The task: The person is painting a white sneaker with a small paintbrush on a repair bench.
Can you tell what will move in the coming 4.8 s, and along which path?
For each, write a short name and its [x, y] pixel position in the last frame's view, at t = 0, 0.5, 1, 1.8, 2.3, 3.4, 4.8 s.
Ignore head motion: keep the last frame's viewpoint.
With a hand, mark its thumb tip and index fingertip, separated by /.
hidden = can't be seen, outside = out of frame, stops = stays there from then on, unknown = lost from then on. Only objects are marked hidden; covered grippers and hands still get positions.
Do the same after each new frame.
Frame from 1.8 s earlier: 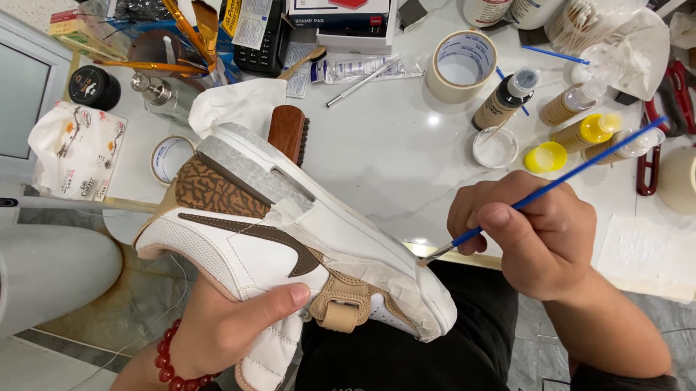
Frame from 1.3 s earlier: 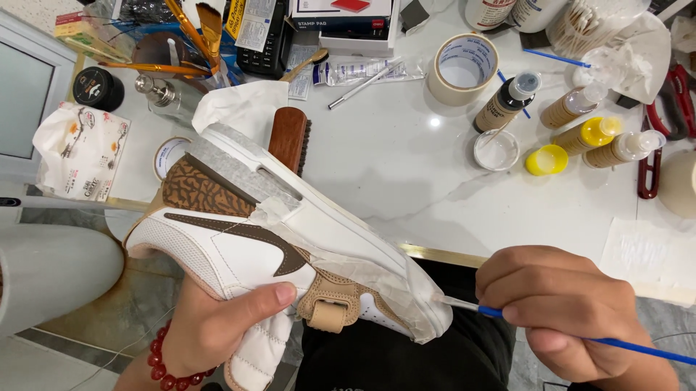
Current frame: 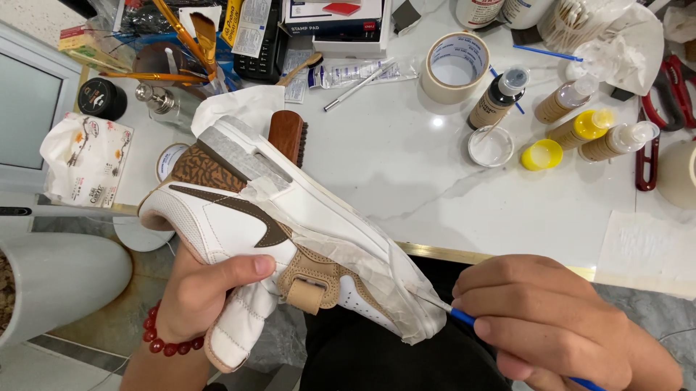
white and brown sneaker: [291, 239] [288, 227] [290, 223] [294, 221] [298, 223] [296, 209] [361, 216]
small blue paintbrush: [522, 345] [512, 355] [504, 365] [513, 371] [509, 363] [510, 337] [615, 273]
left hand: [260, 261]/[269, 203] [246, 240]/[256, 186] [232, 226]/[244, 177] [220, 220]/[242, 175] [220, 217]/[247, 180] [222, 208]/[253, 181] [300, 233]/[318, 204]
right hand: [497, 350]/[483, 319] [504, 367]/[516, 345] [503, 362]/[499, 353] [506, 365]/[492, 347] [494, 344]/[500, 344] [496, 354]/[516, 325] [644, 257]/[651, 254]

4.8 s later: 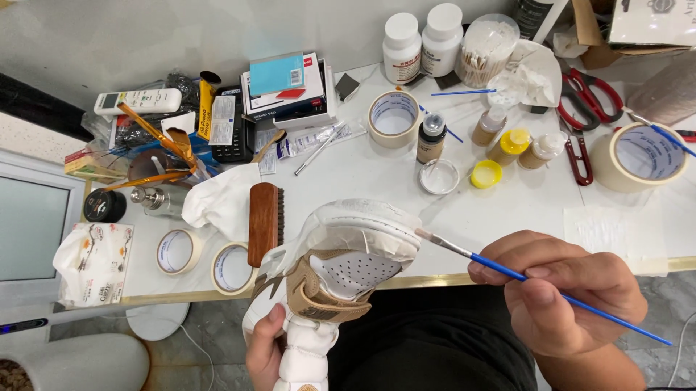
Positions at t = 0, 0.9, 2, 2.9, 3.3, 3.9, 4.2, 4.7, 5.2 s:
white and brown sneaker: [332, 277] [332, 274] [317, 280] [354, 204] [356, 228] [350, 296] [326, 370] outside outside
small blue paintbrush: [544, 288] [531, 287] [596, 254] [602, 249] [589, 252] stops
left hand: [276, 306]/[293, 273] [270, 304]/[302, 282] [268, 298]/[293, 274] [307, 221]/[335, 201] [308, 250]/[340, 224] [314, 332]/[323, 292] outside/[315, 374] outside outside
right hand: [537, 276]/[546, 270] [517, 262]/[529, 265] [590, 257]/[598, 260] [582, 268]/[604, 249] outside outside outside outside outside

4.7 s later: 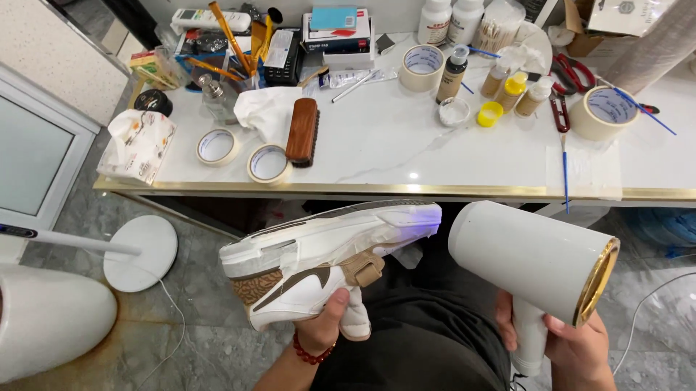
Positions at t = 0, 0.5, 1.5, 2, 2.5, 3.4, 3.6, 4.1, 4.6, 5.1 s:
white and brown sneaker: [326, 258] [325, 280] [333, 277] [327, 281] stops
white hair dryer with gold ring: [533, 266] [504, 277] [495, 279] [496, 278] [501, 268] [475, 281] [477, 277] [487, 272] [480, 280] [484, 275]
left hand: [340, 295]/[336, 276] [366, 305]/[358, 282] [370, 295]/[370, 283] [366, 295]/[362, 281] [366, 295]/[361, 280] [367, 299]/[375, 303] [364, 298]/[372, 300] [361, 296]/[356, 275] [363, 296]/[361, 283] [362, 298]/[364, 293]
right hand: [557, 307]/[513, 272] [532, 319]/[493, 282] [486, 314]/[481, 295] [480, 303]/[519, 239] [488, 294]/[572, 236] [462, 304]/[552, 256] [463, 301]/[547, 253] [469, 298]/[555, 251] [464, 306]/[552, 255] [470, 299]/[550, 248]

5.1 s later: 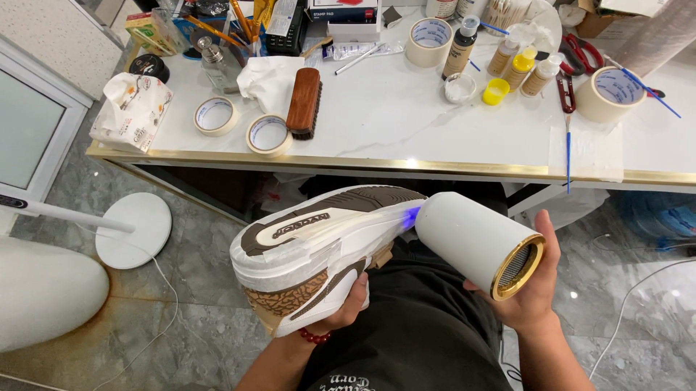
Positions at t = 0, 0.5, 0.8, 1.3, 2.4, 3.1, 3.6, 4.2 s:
white and brown sneaker: [323, 254] [325, 252] [326, 253] [323, 252] [317, 242] [315, 245] [306, 259] [307, 261]
white hair dryer with gold ring: [478, 247] [489, 248] [481, 246] [479, 252] [498, 260] [483, 260] [471, 260] [460, 263]
left hand: [358, 269]/[359, 265] [358, 267]/[356, 263] [358, 269]/[360, 255] [356, 267]/[356, 256] [312, 267]/[310, 249] [325, 274]/[322, 259] [344, 271]/[346, 276] [349, 275]/[355, 277]
right hand: [464, 274]/[544, 220] [476, 280]/[544, 216] [470, 278]/[537, 215] [466, 282]/[528, 219] [478, 290]/[553, 230] [464, 292]/[543, 235] [452, 299]/[526, 238] [446, 299]/[517, 241]

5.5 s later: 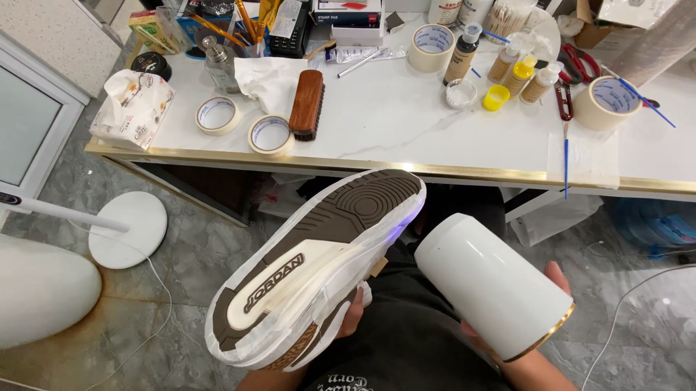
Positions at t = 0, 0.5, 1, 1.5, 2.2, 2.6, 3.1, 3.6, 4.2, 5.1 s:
white and brown sneaker: [313, 272] [309, 270] [321, 260] [320, 264] [337, 269] [338, 269] [335, 275] [331, 277] [324, 279] [342, 250]
white hair dryer with gold ring: [494, 287] [522, 273] hidden hidden [499, 271] [476, 288] [507, 263] [486, 269] [484, 267] [521, 265]
left hand: [358, 346]/[333, 317] [332, 315]/[344, 282] [325, 315]/[347, 286] [333, 316]/[354, 292] [379, 311]/[371, 276] [374, 301]/[379, 289] [373, 305]/[376, 279] [375, 306]/[375, 282] [373, 308]/[364, 275] [327, 284]/[326, 250]
right hand: [551, 278]/[488, 254] [512, 317]/[521, 251] unknown

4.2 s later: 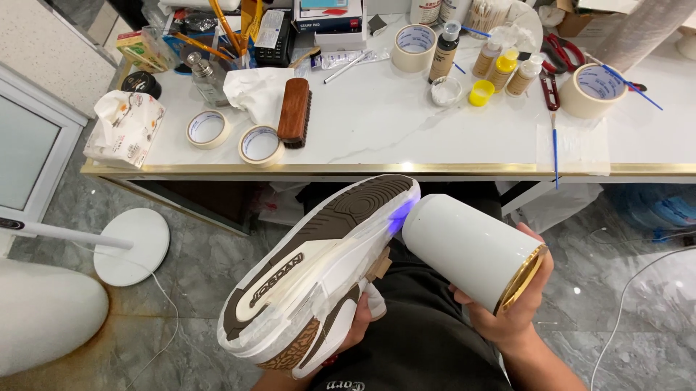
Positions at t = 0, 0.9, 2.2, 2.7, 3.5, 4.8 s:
white and brown sneaker: [315, 274] [334, 246] [326, 251] [326, 263] [330, 265] [335, 235]
white hair dryer with gold ring: [473, 254] [509, 251] [501, 250] [491, 248] [475, 256] [517, 273]
left hand: [365, 301]/[355, 268] [320, 280]/[319, 246] [339, 286]/[329, 262] [364, 284]/[354, 256] [365, 282]/[360, 255] [301, 260]/[314, 228]
right hand: [462, 274]/[525, 230] [510, 290]/[555, 224] [493, 284]/[550, 220] [470, 281]/[542, 227] [453, 285]/[531, 234] [546, 293]/[533, 216]

